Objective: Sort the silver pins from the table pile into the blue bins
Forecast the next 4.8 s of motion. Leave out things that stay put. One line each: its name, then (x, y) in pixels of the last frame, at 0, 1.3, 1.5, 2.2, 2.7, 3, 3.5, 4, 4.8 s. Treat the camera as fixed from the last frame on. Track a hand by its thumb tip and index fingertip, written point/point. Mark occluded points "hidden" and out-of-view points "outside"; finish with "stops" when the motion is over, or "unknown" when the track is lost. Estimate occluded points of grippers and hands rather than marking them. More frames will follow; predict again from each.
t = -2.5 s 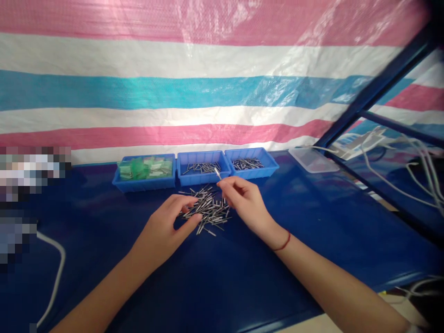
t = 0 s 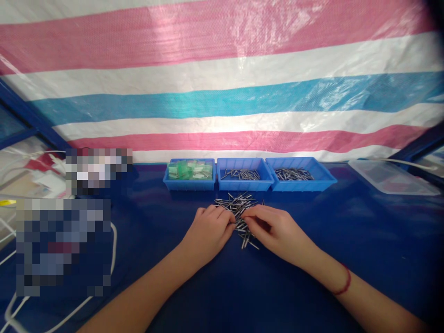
silver pin: hidden hidden hidden hidden (244, 214) (246, 217) (241, 216) (253, 189) hidden
left hand: (234, 225)/(233, 226) (237, 218)/(237, 219) (237, 219)/(237, 208) (231, 224)/(232, 227) (239, 217)/(241, 219) (246, 222)/(248, 224) (242, 220)/(243, 219) (235, 220)/(236, 207) (229, 216)/(229, 222)
right hand: (249, 220)/(242, 222) (247, 218)/(243, 220) (247, 214)/(243, 220) (290, 176)/(285, 178) (247, 219)/(244, 217) (249, 220)/(247, 220) (252, 221)/(246, 220) (263, 198)/(258, 201) (246, 223)/(240, 217)

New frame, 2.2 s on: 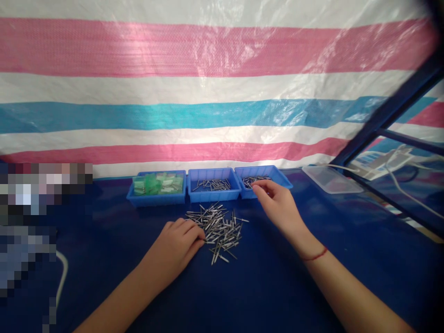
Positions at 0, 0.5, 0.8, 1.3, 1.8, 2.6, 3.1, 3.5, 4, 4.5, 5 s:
silver pin: hidden (211, 229) (212, 233) (208, 232) (220, 202) hidden hidden hidden hidden hidden hidden
silver pin: hidden hidden hidden hidden hidden hidden (214, 231) (213, 230) (215, 228) (226, 212) hidden
left hand: (201, 241)/(203, 244) (206, 233)/(209, 235) (212, 239)/(216, 240) (209, 236)/(210, 235) (203, 237)/(204, 222) (198, 233)/(198, 239) (208, 236)/(208, 232) (205, 234)/(208, 233) (204, 233)/(208, 232) (204, 231)/(206, 228) (191, 235)/(189, 231)
right hand: (254, 187)/(251, 188) (213, 235)/(211, 233) (214, 236)/(213, 237) (218, 236)/(212, 236) (228, 211)/(225, 214) (214, 239)/(209, 232) (213, 236)/(207, 235) (214, 237)/(206, 236) (218, 233)/(215, 231) (230, 214)/(229, 216) (252, 192)/(255, 180)

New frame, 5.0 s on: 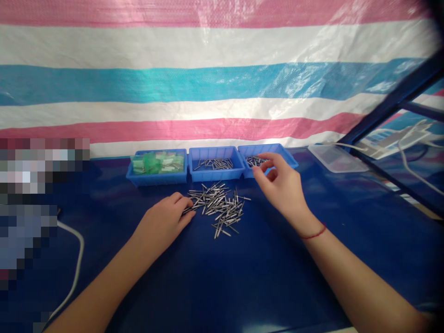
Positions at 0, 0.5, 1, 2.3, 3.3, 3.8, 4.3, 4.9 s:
left hand: (193, 212)/(191, 209) (187, 214)/(186, 215) (188, 215)/(185, 218) (214, 219)/(217, 219) (193, 206)/(197, 194) (187, 209)/(190, 204) (190, 212)/(191, 214) (215, 215)/(216, 216)
right hand: (256, 170)/(259, 158) (225, 201)/(220, 195) (219, 210)/(214, 213) (222, 218)/(218, 218) unknown

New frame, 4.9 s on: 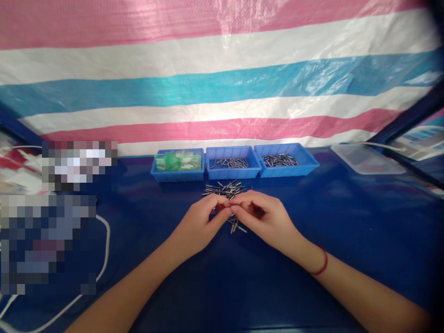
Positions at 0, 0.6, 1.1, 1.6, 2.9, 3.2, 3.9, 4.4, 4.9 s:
silver pin: hidden hidden hidden hidden (229, 210) (232, 208) (230, 208) (225, 206) (273, 157)
left hand: (233, 209)/(233, 210) (236, 213)/(237, 217) (232, 211)/(235, 212) (229, 210)/(229, 198) (231, 211)/(232, 218) (232, 211)/(234, 214) (233, 213)/(233, 217) (228, 209)/(228, 211) (222, 207)/(225, 200)
right hand: (234, 210)/(232, 208) (234, 210)/(234, 213) (239, 209)/(236, 210) (236, 201)/(233, 205) (233, 215)/(227, 212) (235, 211)/(232, 211) (234, 210)/(232, 210) (234, 209)/(232, 208) (271, 168)/(267, 170)

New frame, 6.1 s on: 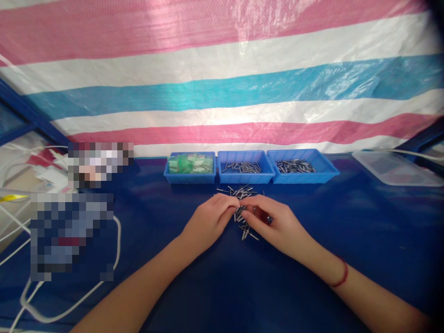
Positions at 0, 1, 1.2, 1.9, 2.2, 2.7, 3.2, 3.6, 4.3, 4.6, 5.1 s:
silver pin: hidden (245, 211) (243, 213) (244, 212) (237, 207) (284, 164) hidden hidden hidden hidden hidden
silver pin: hidden hidden hidden hidden hidden hidden hidden hidden (241, 205) (253, 205) (247, 210)
left hand: (234, 210)/(240, 210) (248, 221)/(248, 221) (248, 219)/(247, 221) (245, 218)/(248, 216) (240, 212)/(241, 209) (234, 211)/(233, 195) (231, 213)/(233, 213) (231, 213)/(232, 214) (237, 207)/(236, 209) (243, 214)/(243, 215) (244, 214)/(246, 223)
right hand: (245, 214)/(239, 208) (247, 214)/(245, 215) (246, 214)/(246, 214) (247, 215)/(244, 214) (248, 212)/(246, 210) (286, 175)/(285, 180) (280, 180)/(278, 182) (261, 194)/(260, 199) (248, 212)/(246, 216) (252, 209)/(252, 211) (252, 212)/(248, 211)

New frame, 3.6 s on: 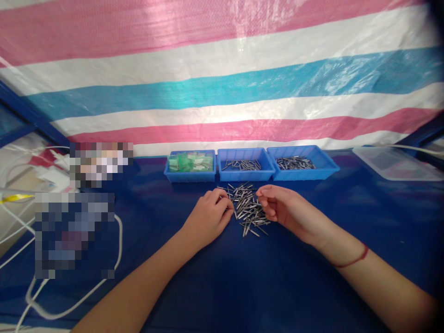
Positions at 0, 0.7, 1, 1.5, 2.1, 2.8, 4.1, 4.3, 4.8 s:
silver pin: hidden (241, 203) (252, 202) (247, 207) (243, 206) (296, 156) hidden hidden hidden
left hand: (231, 210)/(232, 211) (237, 205)/(236, 206) (243, 211)/(243, 212) (244, 211)/(247, 220) (243, 212)/(244, 208) (241, 214)/(244, 206) (240, 219)/(238, 220) (239, 219)/(239, 218) (236, 218)/(238, 213)
right hand: (261, 191)/(260, 196) (248, 209)/(246, 213) (252, 206)/(252, 208) (252, 209)/(248, 208) (253, 209)/(247, 207) (290, 167)/(289, 172) (279, 176)/(274, 182) (277, 178)/(272, 183) (272, 179)/(269, 186)

